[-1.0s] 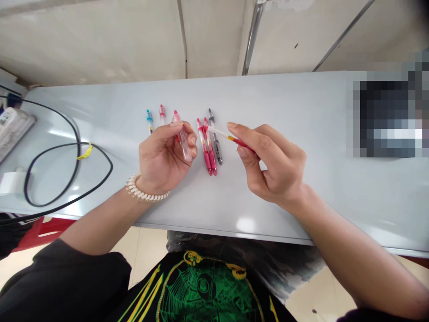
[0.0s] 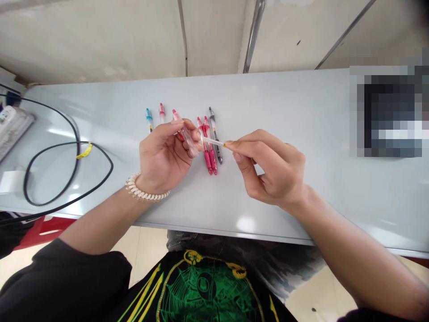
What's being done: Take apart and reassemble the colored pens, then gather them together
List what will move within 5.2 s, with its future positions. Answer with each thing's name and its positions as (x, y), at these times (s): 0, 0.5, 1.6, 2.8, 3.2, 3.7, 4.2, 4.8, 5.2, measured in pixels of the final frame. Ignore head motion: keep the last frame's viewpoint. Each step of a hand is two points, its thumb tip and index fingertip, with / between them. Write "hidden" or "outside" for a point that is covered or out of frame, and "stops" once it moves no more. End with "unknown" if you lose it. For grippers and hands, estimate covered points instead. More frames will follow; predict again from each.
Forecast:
pink retractable pen: (190, 142) (195, 146) (202, 153) (208, 141) (210, 141) (219, 143) (217, 141) (214, 143) (215, 140)
left hand: (183, 120)/(189, 126) (191, 123)/(196, 132) (197, 136)/(210, 139) (183, 113)/(193, 119) (187, 115)/(197, 122) (209, 131)/(211, 130) (206, 129)/(207, 129) (209, 135)/(212, 137) (208, 132)/(211, 135)
right hand: (247, 154)/(226, 151) (244, 154)/(224, 152) (243, 153)/(223, 157) (243, 155)/(226, 153) (242, 155)/(226, 152) (235, 150)/(227, 147) (238, 151)/(225, 146) (236, 149)/(229, 152) (234, 147)/(229, 150)

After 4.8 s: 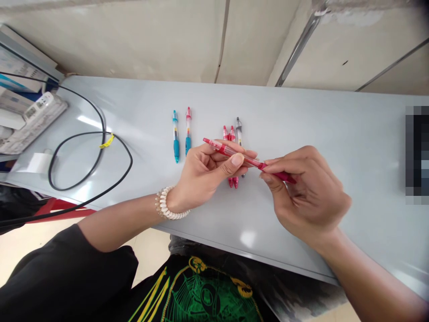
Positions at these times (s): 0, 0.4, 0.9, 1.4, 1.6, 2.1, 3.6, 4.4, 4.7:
pink retractable pen: (248, 160) (250, 157) (250, 155) (245, 152) (245, 153) (244, 154) (246, 155) (194, 149) (197, 155)
left hand: (246, 153)/(246, 152) (245, 148)/(244, 149) (245, 144)/(240, 147) (242, 141)/(239, 145) (243, 142)/(239, 147) (240, 141)/(239, 147) (247, 149)/(241, 145) (181, 95)/(187, 153) (179, 110)/(185, 154)
right hand: (270, 169)/(264, 173) (268, 166)/(265, 170) (266, 169)/(269, 152) (267, 169)/(269, 155) (261, 172)/(264, 157) (260, 172)/(262, 160) (264, 170)/(257, 163) (249, 180)/(251, 160) (255, 176)/(252, 160)

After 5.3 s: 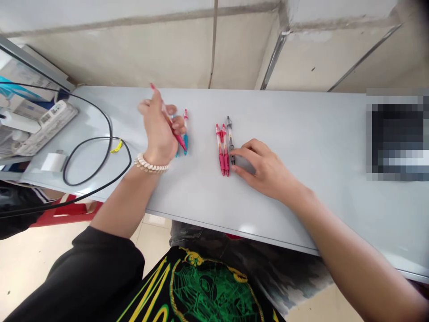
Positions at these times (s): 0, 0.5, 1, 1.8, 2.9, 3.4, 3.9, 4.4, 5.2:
pink retractable pen: (169, 118) (161, 132) (164, 132) (170, 132) stops
gray retractable pen: (231, 140) (239, 143) (232, 129) (227, 135) (230, 136) (233, 138) (249, 131) (240, 137) (236, 140)
left hand: (159, 80)/(158, 108) (171, 120)/(164, 118) (204, 116)/(196, 109) (218, 119)/(216, 125) (223, 123)/(219, 130) (222, 122)/(220, 129) (208, 116)/(216, 117) (214, 121)/(223, 127) (228, 125)/(222, 132)
right hand: (235, 166)/(229, 155) (243, 159)/(240, 161) (249, 147)/(245, 140) (246, 145)/(241, 140) (244, 146)/(243, 137) (248, 148)/(237, 145) (268, 140)/(255, 137) (261, 146)/(247, 142) (254, 154)/(245, 146)

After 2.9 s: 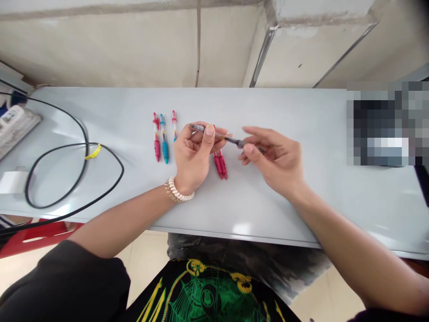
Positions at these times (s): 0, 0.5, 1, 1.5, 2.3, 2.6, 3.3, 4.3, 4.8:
gray retractable pen: (227, 139) (231, 140) (247, 132) (238, 139) (235, 143) (237, 143) (228, 141) (228, 141) (225, 140)
left hand: (218, 124)/(213, 131) (217, 124)/(214, 131) (199, 117)/(208, 118) (206, 122)/(217, 128) (224, 126)/(216, 133) (224, 129)/(217, 134) (220, 125)/(216, 132) (216, 124)/(214, 131) (218, 117)/(214, 128)
right hand: (241, 148)/(239, 138) (246, 149)/(234, 147) (267, 140)/(254, 138) (260, 147)/(245, 144) (253, 155)/(243, 148) (251, 150)/(248, 145) (248, 151)/(249, 145) (243, 153)/(240, 146) (240, 155)/(237, 149)

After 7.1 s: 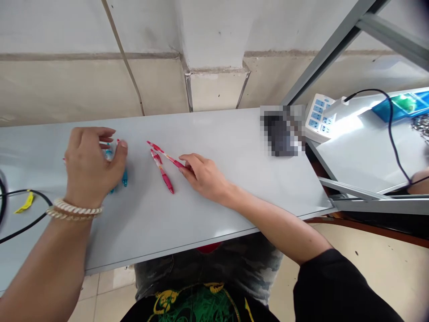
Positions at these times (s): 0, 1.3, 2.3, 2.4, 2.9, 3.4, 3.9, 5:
pink retractable pen: (169, 157) (160, 160) (177, 152) (171, 157) (167, 165) (170, 165) (161, 162) (158, 162)
left hand: (134, 145)/(119, 135) (147, 150)/(149, 155) (128, 146)/(126, 147) (132, 147)/(127, 150) (146, 150)/(149, 155) (151, 153)/(154, 157) (145, 151)/(146, 158) (143, 150)/(144, 156)
right hand: (179, 168)/(177, 162) (177, 164)/(174, 159) (184, 158)/(172, 154) (181, 164)/(168, 160) (180, 172)/(167, 167) (177, 169)/(179, 160) (177, 168)/(175, 161) (175, 169)/(174, 166)

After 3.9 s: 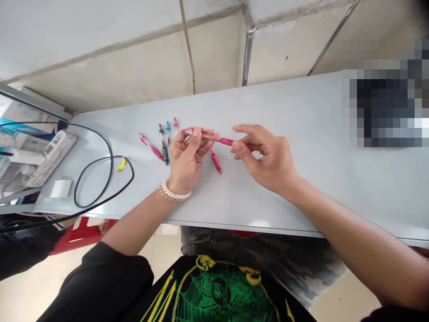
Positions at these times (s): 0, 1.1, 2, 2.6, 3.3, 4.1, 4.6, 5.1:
pink retractable pen: (216, 139) (212, 138) (207, 137) (185, 156) (173, 139) (178, 136) (181, 133) (181, 133)
pink retractable pen: (214, 158) (214, 158) (214, 158) (214, 158) (219, 146) (210, 134) (215, 140) (218, 141)
left hand: (201, 125)/(200, 134) (199, 124)/(198, 131) (184, 121)/(196, 128) (159, 120)/(170, 150) (182, 139)/(175, 117) (204, 128)/(199, 119) (206, 127)/(209, 133) (204, 129)/(208, 136)
right hand: (231, 146)/(229, 139) (229, 146)/(227, 144) (225, 145)/(233, 166) (221, 162)/(220, 165) (222, 169)/(222, 168) (229, 148)/(224, 147) (232, 140)/(234, 157) (230, 148)/(227, 137)

